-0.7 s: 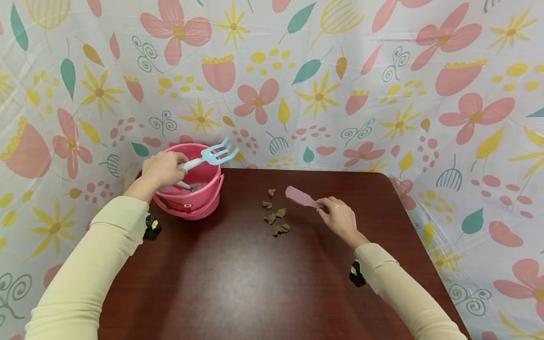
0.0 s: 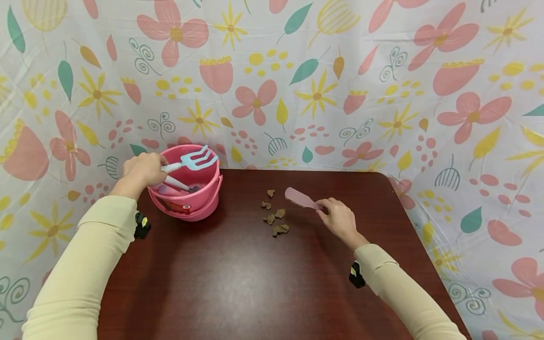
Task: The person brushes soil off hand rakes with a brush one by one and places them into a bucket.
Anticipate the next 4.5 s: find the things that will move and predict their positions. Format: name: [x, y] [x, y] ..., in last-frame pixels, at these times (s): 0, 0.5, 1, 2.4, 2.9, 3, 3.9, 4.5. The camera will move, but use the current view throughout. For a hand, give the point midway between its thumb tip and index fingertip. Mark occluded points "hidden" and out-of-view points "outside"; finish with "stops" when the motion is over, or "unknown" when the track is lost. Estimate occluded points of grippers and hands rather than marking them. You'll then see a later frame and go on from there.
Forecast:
light blue hand rake: [182, 164] [177, 170] [183, 178] [169, 178] stops
pink brush with white bristles: [307, 201] [308, 202] [308, 202] [310, 204] [320, 204] [323, 205] [332, 213] [330, 216]
left hand: [174, 171] [170, 174] [179, 174] [212, 175] [219, 180] [222, 181] [236, 191] [245, 194]
right hand: [325, 208] [327, 208] [327, 209] [330, 211] [335, 213] [337, 214] [346, 221] [345, 229]

